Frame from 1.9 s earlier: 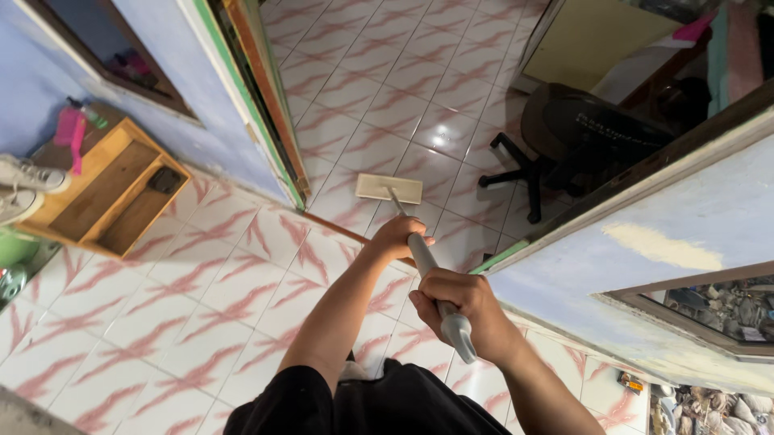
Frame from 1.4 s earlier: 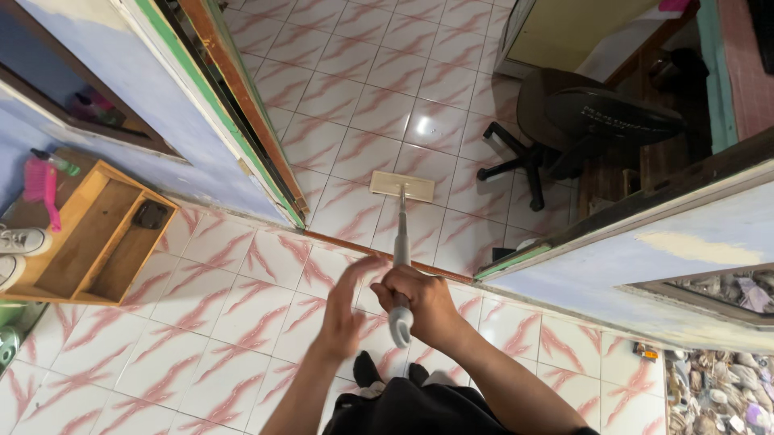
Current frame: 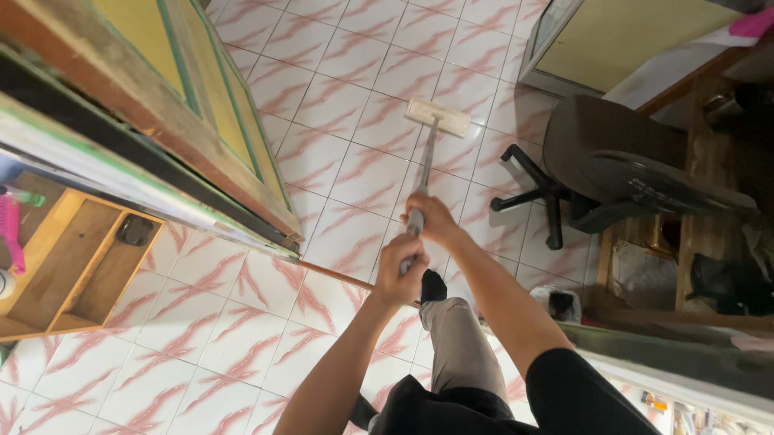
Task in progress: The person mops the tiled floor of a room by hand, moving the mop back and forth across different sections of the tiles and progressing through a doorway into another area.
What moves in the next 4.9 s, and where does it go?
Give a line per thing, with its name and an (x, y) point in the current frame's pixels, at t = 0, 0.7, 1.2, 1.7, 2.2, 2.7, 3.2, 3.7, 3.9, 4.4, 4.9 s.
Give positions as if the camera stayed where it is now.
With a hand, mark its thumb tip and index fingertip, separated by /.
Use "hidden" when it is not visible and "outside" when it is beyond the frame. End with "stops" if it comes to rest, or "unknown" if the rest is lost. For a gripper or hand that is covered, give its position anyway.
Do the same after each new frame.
flat mop with gray handle: (426, 175) (352, 368) (346, 348) (419, 174) (434, 103) (422, 163) (452, 76) (464, 34) (464, 34) (470, 72) (460, 42)
left hand: (423, 257)/(417, 260) outside outside (406, 258)/(394, 287) (447, 157)/(435, 176) (432, 235)/(404, 250) (466, 106)/(452, 128) (484, 62)/(475, 77) (482, 68)/(474, 85) (491, 110)/(471, 131) (480, 75)/(471, 90)
right hand: (403, 219)/(411, 212) (318, 390)/(334, 388) (322, 370)/(334, 367) (390, 226)/(400, 225) (416, 158)/(414, 156) (388, 217)/(400, 218) (426, 134)/(432, 128) (446, 93)/(444, 88) (447, 83)/(448, 87) (441, 134)/(450, 130) (447, 93)/(448, 98)

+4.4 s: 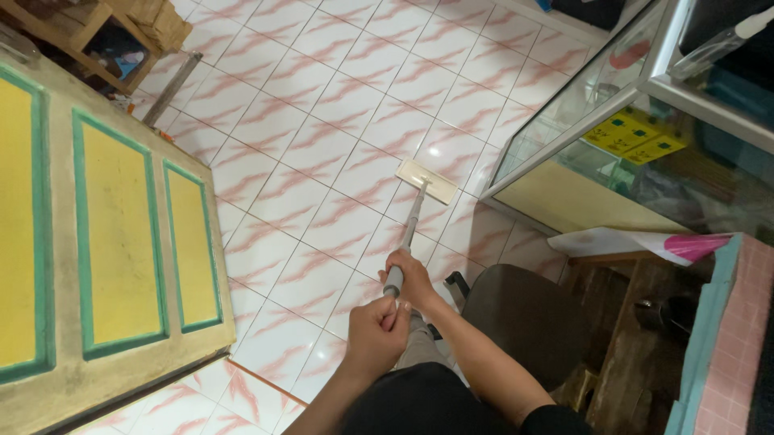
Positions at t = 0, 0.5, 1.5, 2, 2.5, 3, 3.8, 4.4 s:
flat mop with gray handle: (409, 232) (421, 167) (383, 294) (334, 325) (341, 197) (352, 185) (357, 280) (333, 203)
left hand: (408, 304)/(382, 328) (425, 224)/(413, 239) (375, 391)/(345, 422) (330, 429)/outside (335, 260)/(306, 275) (354, 249)/(336, 261) (383, 382)/(344, 423) (357, 274)/(321, 292)
right hand: (381, 271)/(391, 269) (410, 202)/(410, 205) (350, 344)/(363, 333) (316, 377)/(322, 367) (329, 243)/(330, 238) (354, 228)/(350, 213) (342, 340)/(353, 329) (333, 244)/(338, 240)

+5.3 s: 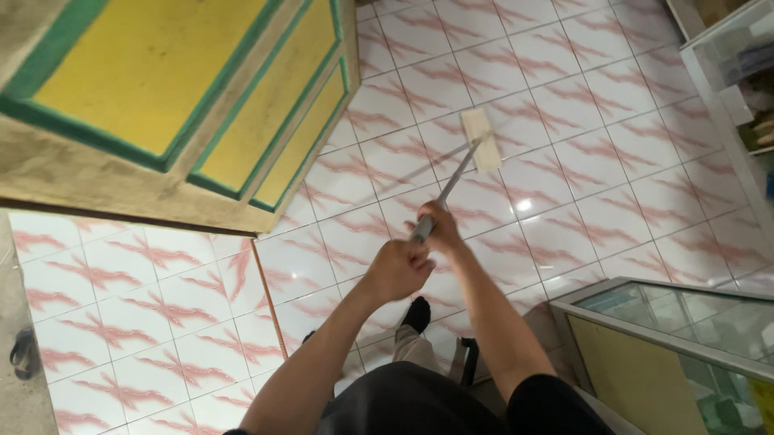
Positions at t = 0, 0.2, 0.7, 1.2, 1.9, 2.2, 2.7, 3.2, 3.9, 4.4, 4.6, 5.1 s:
flat mop with gray handle: (450, 185) (421, 221) (373, 253) (330, 213) (312, 179) (303, 181) (280, 227) (336, 153) (416, 123) (425, 114) (432, 89) (440, 56)
left hand: (431, 265)/(408, 268) (409, 320)/(374, 329) (320, 373)/(319, 366) (320, 249)/(306, 258) (317, 216)/(327, 209) (309, 201)/(317, 199) (298, 252)/(295, 252) (342, 207)/(341, 194) (397, 187)/(407, 166) (406, 174)/(414, 164) (410, 147)/(419, 138) (406, 115)/(420, 106)
right hand: (407, 226)/(422, 219) (377, 266)/(393, 259) (341, 278)/(353, 276) (311, 254)/(321, 239) (247, 246)/(255, 256) (242, 261)/(252, 262) (190, 298)/(208, 295) (283, 200)/(283, 207) (368, 164)/(371, 165) (385, 143)/(381, 161) (389, 110)/(382, 126) (389, 70)/(383, 84)

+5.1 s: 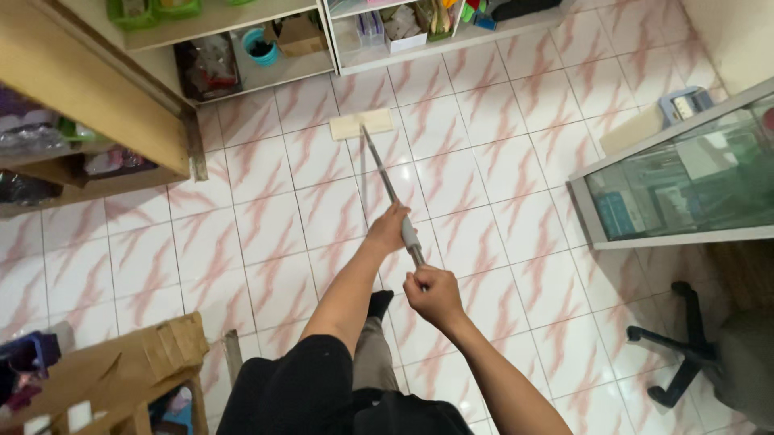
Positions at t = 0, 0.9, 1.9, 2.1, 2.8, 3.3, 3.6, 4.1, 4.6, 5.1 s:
flat mop with gray handle: (388, 185) (385, 164) (448, 221) (408, 216) (374, 245) (518, 282) (527, 252) (478, 126) (449, 106) (464, 219)
left hand: (414, 236)/(408, 213) (401, 216)/(406, 192) (475, 262)/(473, 246) (425, 247)/(425, 233) (415, 283)/(397, 257) (578, 334)/(560, 312) (581, 293)/(564, 276) (518, 164)/(506, 157) (460, 159)/(467, 131) (506, 269)/(499, 245)
right hand: (409, 276)/(421, 290) (411, 253)/(426, 265) (516, 329)/(537, 336) (455, 309)/(472, 315) (437, 350)/(455, 352) (665, 422)/(705, 429) (664, 367)/(707, 365) (559, 226)/(587, 218) (487, 196)/(506, 197) (573, 339)/(599, 333)

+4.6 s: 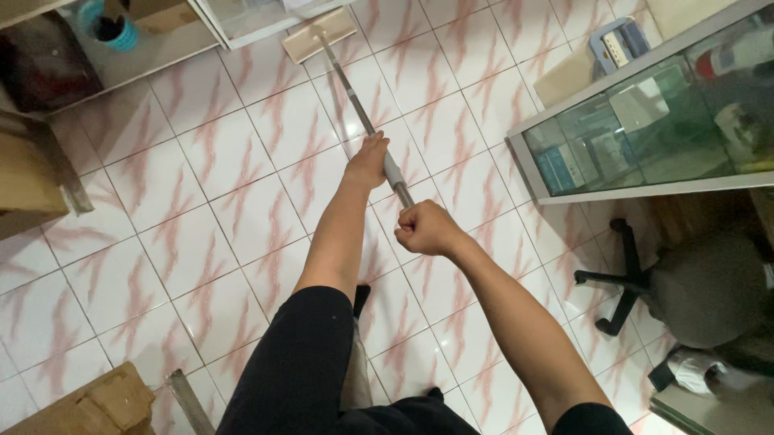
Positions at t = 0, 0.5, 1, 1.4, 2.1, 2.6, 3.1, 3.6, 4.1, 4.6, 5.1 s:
flat mop with gray handle: (364, 118) (381, 249) (464, 268) (422, 199) (293, 146) (303, 163) (403, 277) (367, 306) (279, 184) (281, 155) (307, 286)
left hand: (382, 171)/(388, 140) (427, 293)/(421, 267) (525, 306)/(510, 289) (465, 239)/(464, 227) (335, 196)/(330, 170) (362, 212)/(336, 181) (452, 314)/(436, 291) (414, 332)/(402, 312) (325, 234)/(316, 205) (295, 208)/(307, 180) (361, 323)/(342, 306)
right hand: (403, 232)/(423, 235) (486, 382)/(510, 375) (641, 415)/(661, 398) (543, 309)/(567, 321) (338, 242)/(360, 258) (366, 263)/(392, 278) (512, 374)/(559, 397) (459, 419)/outside (295, 295)/(320, 314) (274, 265)/(295, 284) (359, 423)/outside

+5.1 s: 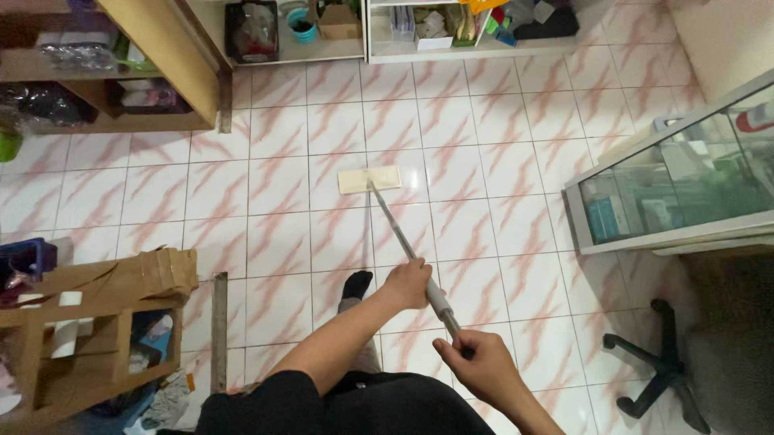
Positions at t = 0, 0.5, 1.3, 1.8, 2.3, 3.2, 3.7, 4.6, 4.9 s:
flat mop with gray handle: (404, 243) (431, 336) (374, 161) (390, 207) (402, 322) (377, 350) (353, 286) outside (394, 430)
left hand: (438, 294)/(423, 278) (456, 371)/(451, 355) (382, 209)/(391, 190) (425, 259)/(403, 226) (444, 355)/(418, 335) (418, 367)/(406, 356) (390, 319)/(376, 304) (464, 426)/(454, 422) (444, 406)/(433, 409)
right hand: (438, 344)/(464, 365) outside (369, 227)/(382, 243) (420, 284)/(436, 299) (450, 417)/outside outside (381, 387)/(386, 384) outside outside

